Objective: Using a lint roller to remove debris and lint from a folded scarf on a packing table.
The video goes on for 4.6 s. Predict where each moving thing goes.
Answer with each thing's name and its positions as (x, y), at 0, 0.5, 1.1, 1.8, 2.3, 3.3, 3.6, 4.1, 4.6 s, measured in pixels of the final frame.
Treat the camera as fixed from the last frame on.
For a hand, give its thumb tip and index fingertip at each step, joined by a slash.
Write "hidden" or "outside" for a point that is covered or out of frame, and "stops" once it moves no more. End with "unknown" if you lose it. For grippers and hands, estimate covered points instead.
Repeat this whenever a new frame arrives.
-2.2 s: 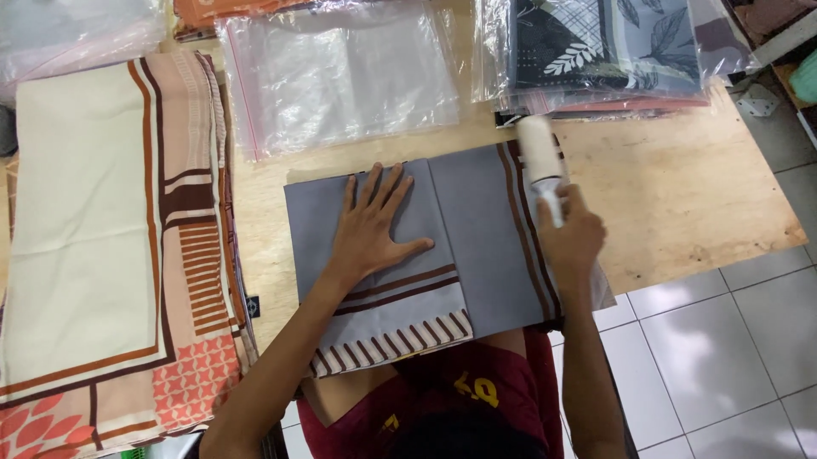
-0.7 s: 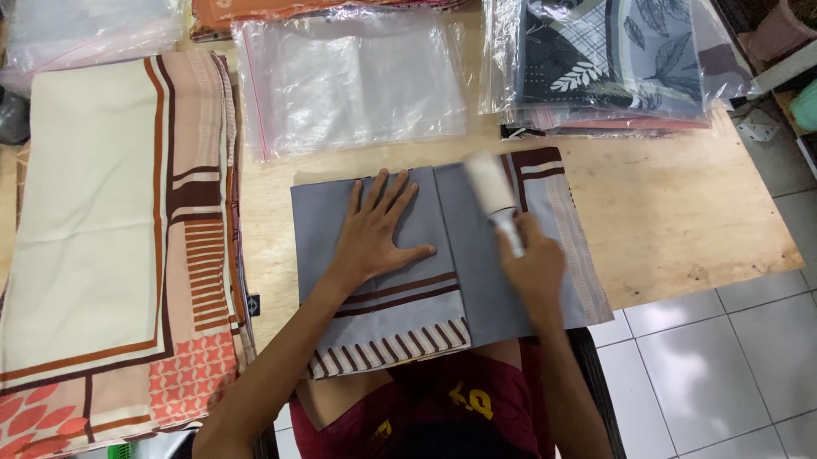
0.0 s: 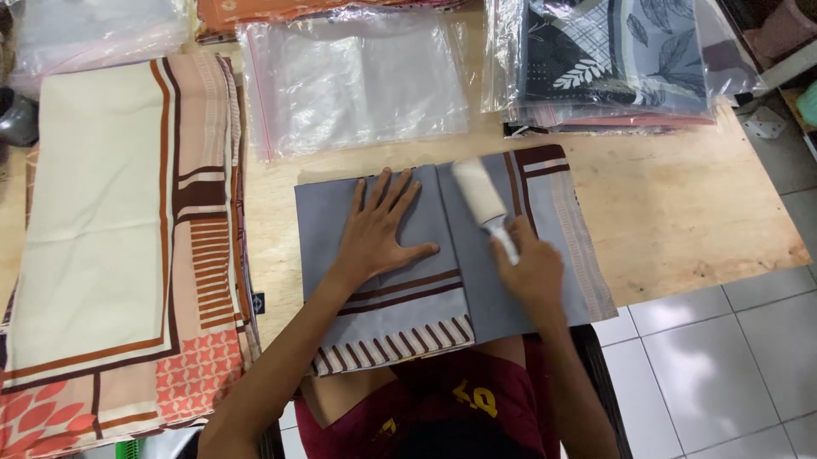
white lint roller: (486, 208) (522, 198) (588, 183) (580, 207) (522, 236) (612, 296) (497, 316) (573, 309) (598, 307)
left hand: (441, 251)/(420, 183) (441, 252)/(420, 184) (440, 252)/(419, 184) (438, 253)/(417, 184) (439, 253)/(417, 185) (446, 260)/(441, 198) stops
right hand: (493, 241)/(508, 236) (522, 229)/(535, 227) (580, 217)/(596, 216) (574, 240)/(590, 241) (523, 272)/(540, 265) (599, 338)/(609, 338) (502, 364)/(511, 359) (560, 356)/(571, 351) (592, 346)/(598, 347)

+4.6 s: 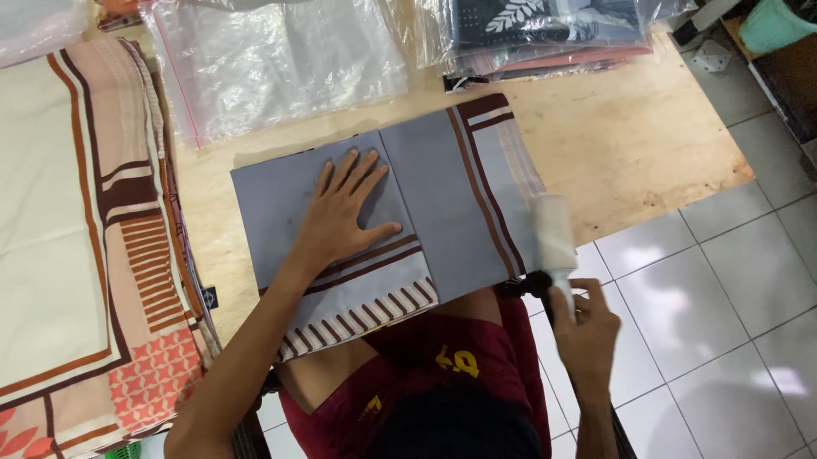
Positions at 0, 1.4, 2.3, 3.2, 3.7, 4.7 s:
white lint roller: (555, 251) (525, 252) (457, 261) (448, 268) (538, 232) (444, 228)
left hand: (400, 228)/(385, 166) (443, 299)/(418, 237) (441, 431)/(427, 349) (431, 280)/(402, 225) (428, 265)/(407, 227) (429, 264)/(398, 222)
right hand: (553, 290)/(560, 290) (530, 292)/(538, 291) (471, 306)/(478, 297) (469, 316)/(455, 310) (522, 286)/(511, 294) (461, 267)/(445, 278)

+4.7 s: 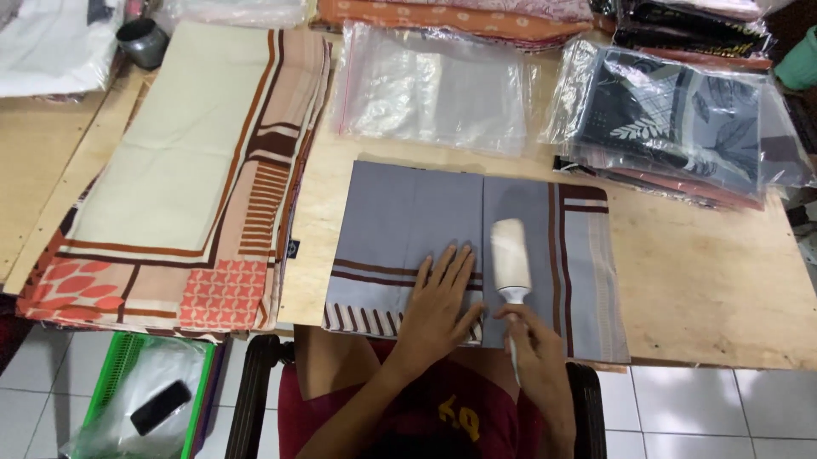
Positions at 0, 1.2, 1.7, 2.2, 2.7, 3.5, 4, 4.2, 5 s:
white lint roller: (512, 277) (498, 245) (584, 239) (510, 228) (567, 231) (551, 223) (630, 236) (572, 272) (537, 324)
left hand: (486, 302)/(473, 253) (489, 303)/(468, 248) (490, 304)/(474, 257) (491, 305)/(476, 255) (490, 305)/(476, 254) (491, 305)/(477, 253) (492, 306)/(478, 255) (491, 308)/(481, 258) (494, 306)/(496, 272)
right hand: (513, 317)/(494, 321) (494, 287)/(488, 281) (575, 277)/(560, 272) (513, 265)/(528, 251) (554, 270)/(572, 263) (546, 259)/(564, 248) (612, 269)/(632, 269) (559, 316)/(579, 307) (534, 376)/(551, 367)

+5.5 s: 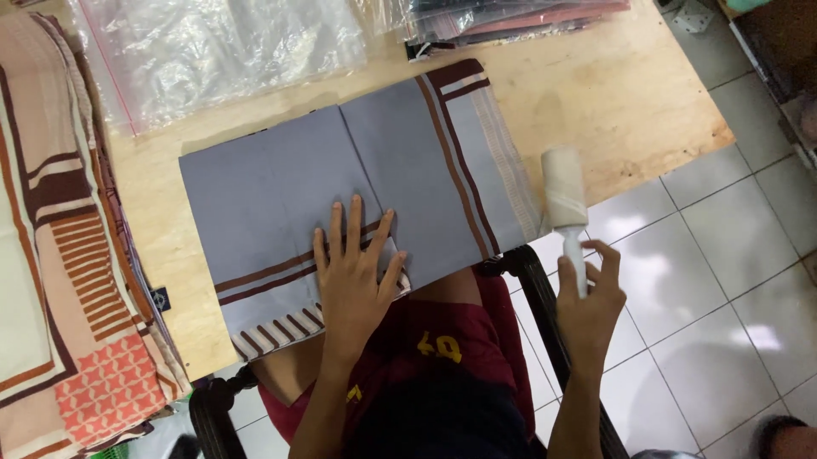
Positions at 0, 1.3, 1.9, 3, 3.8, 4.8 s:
white lint roller: (567, 212) (531, 225) (459, 251) (536, 199) (485, 132) (471, 95)
left hand: (405, 251)/(391, 213) (401, 251)/(388, 208) (381, 243)/(363, 203) (391, 245)/(366, 206) (401, 248)/(371, 207) (352, 158)/(330, 116)
right hand: (560, 260)/(578, 243) (536, 274)/(546, 259) (476, 306)/(482, 283) (539, 252)/(545, 234) (491, 180)/(495, 163) (482, 142)/(489, 120)

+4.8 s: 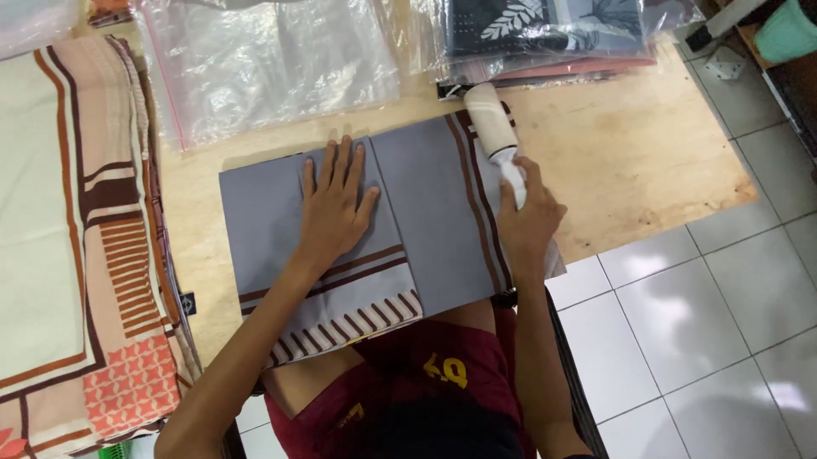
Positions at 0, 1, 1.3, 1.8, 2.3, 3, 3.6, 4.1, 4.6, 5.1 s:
white lint roller: (497, 139) (641, 265) (613, 263) (591, 267) (304, 307) (313, 331) (436, 161) (301, 214) (279, 152) (391, 215)
gray scarf with brown stripes: (389, 236) (395, 231) (396, 232) (379, 242) (318, 247) stops
left hand: (378, 188)/(362, 148) (487, 135)/(498, 138) (471, 121)/(490, 131) (398, 124)/(395, 125) (251, 180)/(254, 172) (262, 253)/(284, 234) (325, 357)/(304, 292) (344, 350)/(344, 315) (345, 364)/(345, 301) (417, 353)/(427, 281)
right hand: (504, 183)/(512, 163) (572, 274)/(581, 276) (541, 276)/(552, 291) (502, 287)/(512, 288) (331, 338)/(327, 325) (343, 352)/(334, 332) (421, 216)/(426, 227) (333, 218)/(332, 204) (314, 154)/(309, 141) (426, 213)/(420, 197)

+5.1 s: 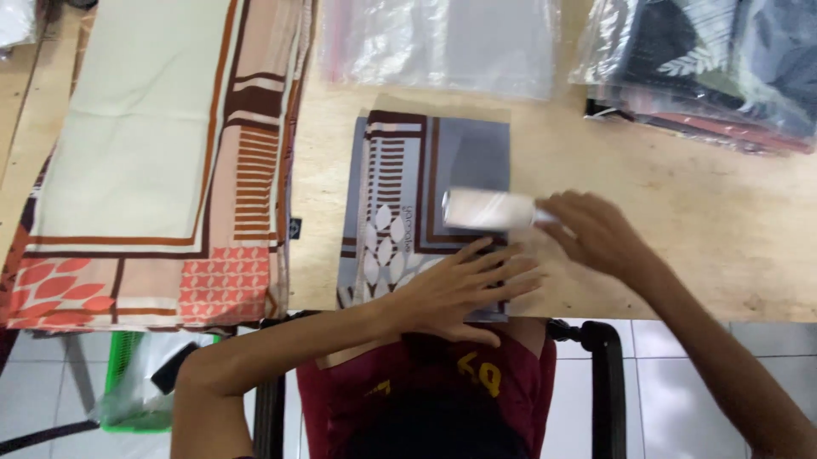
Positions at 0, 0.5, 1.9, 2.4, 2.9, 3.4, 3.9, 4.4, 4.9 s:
white lint roller: (500, 212) (494, 129) (393, 210) (463, 309) (497, 198) (495, 108) (443, 150) (452, 157) (490, 148)
left hand: (499, 352)/(537, 287) (484, 343)/(531, 297) (414, 145)/(427, 140) (438, 147)/(444, 142) (496, 328)/(529, 302) (503, 320)/(533, 303) (474, 283)/(492, 259) (407, 131)/(406, 134) (413, 141)/(413, 137)
right hand: (537, 221)/(537, 204) (528, 142)/(522, 129) (439, 225)/(433, 213) (505, 314)/(496, 291) (530, 213)/(532, 197) (518, 135)/(522, 128) (469, 195)/(458, 187) (457, 198)/(449, 201) (516, 193)/(520, 178)

